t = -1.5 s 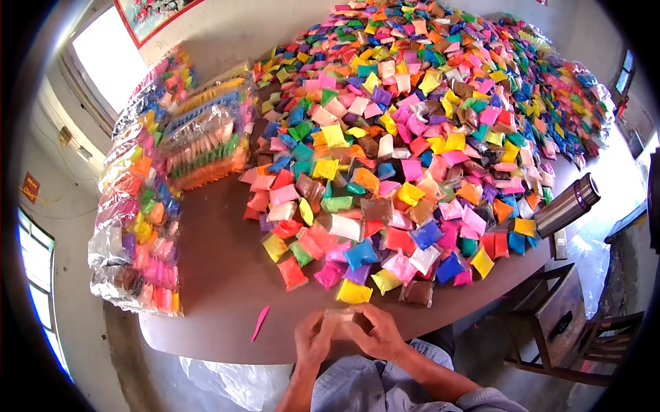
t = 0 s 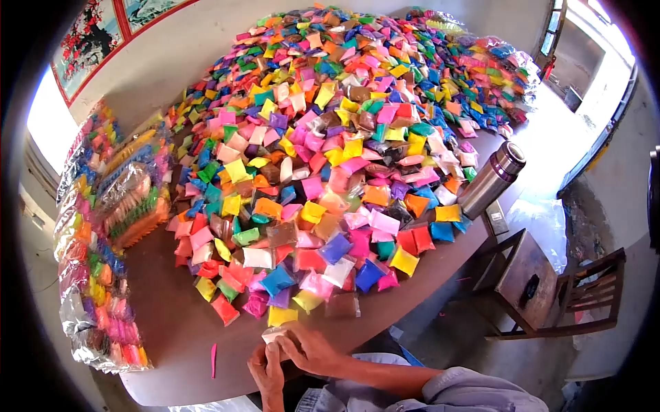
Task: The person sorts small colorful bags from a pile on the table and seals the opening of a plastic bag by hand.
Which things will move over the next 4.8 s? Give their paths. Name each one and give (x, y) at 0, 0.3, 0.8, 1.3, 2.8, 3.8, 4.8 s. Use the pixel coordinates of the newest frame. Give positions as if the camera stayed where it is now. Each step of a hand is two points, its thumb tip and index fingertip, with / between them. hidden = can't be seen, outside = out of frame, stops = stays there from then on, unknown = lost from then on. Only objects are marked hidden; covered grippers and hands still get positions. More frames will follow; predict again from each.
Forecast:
small cream-white bag: (274, 336) (275, 335) (273, 337) (277, 346) (276, 342) (276, 341) (242, 351)
left hand: (271, 343)/(278, 344) (275, 345)/(279, 346) (270, 344)/(278, 347) (255, 340)/(268, 347) (268, 345)/(271, 348) (270, 349)/(275, 353) (238, 356)/(247, 362)
right hand: (280, 341)/(282, 327) (281, 336)/(285, 323) (280, 341)/(279, 329) (285, 334)/(281, 331) (281, 335)/(283, 334) (281, 332)/(287, 330) (274, 355)/(266, 344)

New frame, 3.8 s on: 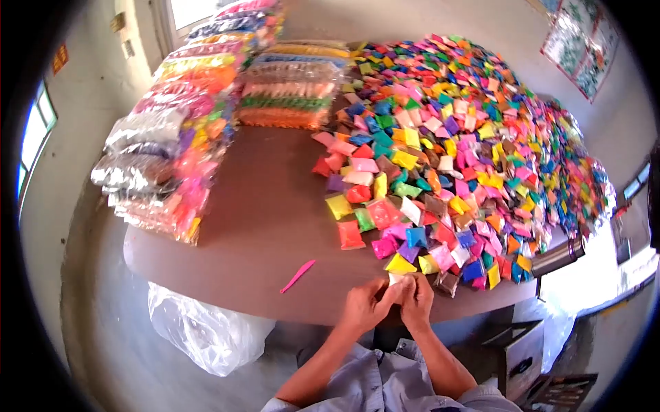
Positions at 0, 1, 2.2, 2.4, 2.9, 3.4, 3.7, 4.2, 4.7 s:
small cream-white bag: (398, 283) (352, 279) (352, 279) (354, 279) (354, 278) (354, 279) (354, 281) (352, 281) (347, 285)
small yellow bag: (493, 275) (493, 275) hidden hidden (495, 242) (484, 267) stops
small light green bag: (365, 219) (365, 219) (365, 219) (365, 219) (365, 219) (365, 219) (365, 219) (365, 219) (420, 204)
small royal blue bag: (472, 271) (472, 271) (472, 271) (482, 257) (492, 205) hidden hidden hidden hidden
left hand: (398, 286)/(389, 294) (349, 282)/(348, 292) (351, 280)/(346, 293) (354, 280)/(347, 293) (353, 279)/(346, 293) (351, 284)/(344, 298) (350, 287)/(343, 299) (348, 286)/(342, 299) (344, 290)/(340, 295)
right hand: (408, 278)/(404, 280) (394, 294)/(395, 281) (490, 238)/(498, 225) (474, 282)/(482, 266) (504, 196)/(508, 191) (387, 250)/(388, 237) (468, 200)/(469, 192) (424, 234)/(424, 221) (403, 226)/(404, 223)

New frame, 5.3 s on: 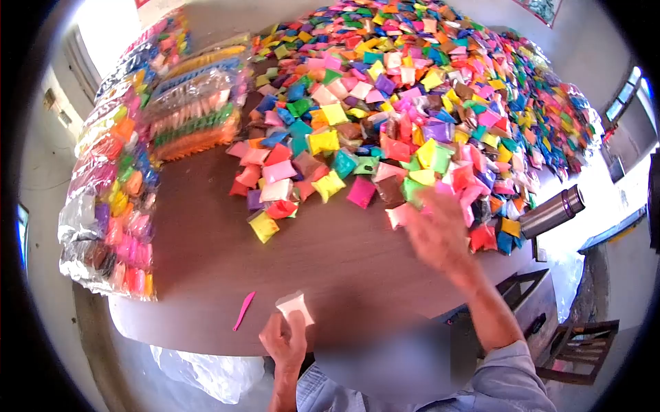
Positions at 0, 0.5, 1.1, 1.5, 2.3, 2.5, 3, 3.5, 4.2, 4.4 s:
small cream-white bag: (295, 308) (307, 305) (327, 301) (334, 306) (341, 292) (337, 296) (340, 295) (337, 301) stops
left hand: (292, 314)/(289, 329) (306, 311)/(306, 323) (324, 303)/(324, 303) (325, 304)/(324, 305) (334, 305)/(330, 306) (330, 305)/(328, 308) (337, 310)/(335, 308) (330, 306)/(328, 304) (326, 301)/(324, 301) (330, 299)/(327, 302)
right hand: (414, 223)/(410, 210) (391, 300)/(393, 286) (339, 302)/(333, 294) (342, 300)/(337, 300) (351, 286)/(350, 290) (345, 289)/(342, 294) (351, 289)/(346, 294) (344, 296)/(341, 296) (342, 298)/(339, 296) (345, 294)/(341, 290)

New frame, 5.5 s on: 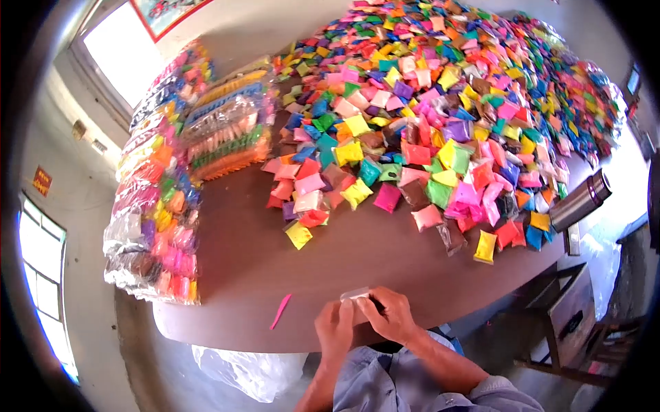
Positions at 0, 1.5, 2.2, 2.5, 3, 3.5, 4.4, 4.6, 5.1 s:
small cream-white bag: (356, 304) (364, 300) (365, 300) (364, 299) (364, 299) (363, 299) (361, 287) (361, 282) (364, 278)
left hand: (345, 302)/(349, 308) (315, 299)/(326, 284) (315, 297)/(320, 291) (321, 299)/(318, 284) (330, 299)/(318, 283) stops
right hand: (364, 300)/(366, 299) (371, 293)/(372, 296) (370, 292)/(373, 297) (370, 292)/(372, 296) (370, 292)/(372, 294) (370, 292)/(373, 296) (366, 291)/(371, 288) (373, 293)/(377, 272) (387, 297)/(382, 266)

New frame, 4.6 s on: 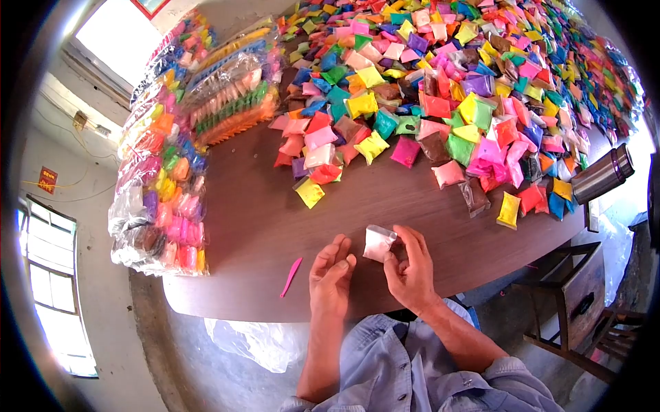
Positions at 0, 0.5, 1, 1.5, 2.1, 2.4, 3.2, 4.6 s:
small cream-white bag: (378, 243) (381, 239) (378, 240) (376, 242) (373, 249) (373, 257) (453, 235) (388, 260)
right hand: (391, 255)/(395, 232) (406, 260)/(401, 225) (403, 258)/(396, 230) (401, 256)/(394, 232) (396, 253)/(393, 234) (391, 258)/(389, 235) (472, 229)/(468, 219) (396, 252)/(396, 248)

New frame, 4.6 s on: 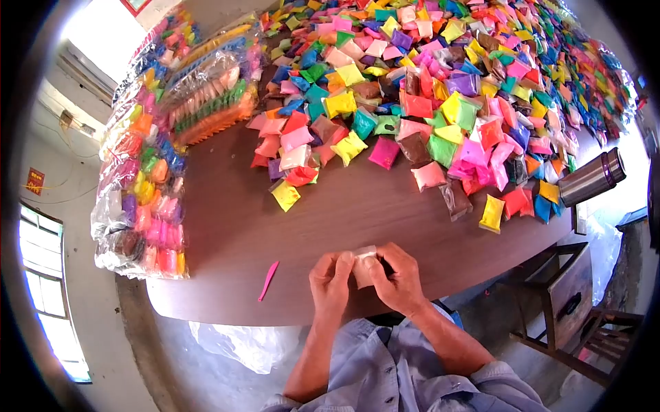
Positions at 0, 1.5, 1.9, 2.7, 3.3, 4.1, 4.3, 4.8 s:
small cream-white bag: (364, 266) (377, 251) (375, 252) (361, 263) (363, 268) (358, 263) (362, 258) (365, 253)
left hand: (346, 255)/(353, 259) (371, 261)/(368, 270) (367, 262)/(366, 266) (354, 257)/(356, 266) (353, 255)/(354, 264) (349, 256)/(353, 264) (356, 256)/(360, 264) (365, 260)/(365, 266)
right hand: (372, 258)/(372, 254) (384, 249)/(381, 248) (382, 250)/(378, 248) (371, 258)/(366, 252) (371, 257)/(368, 253) (367, 258)/(367, 256) (374, 253)/(373, 256) (378, 251)/(374, 255)

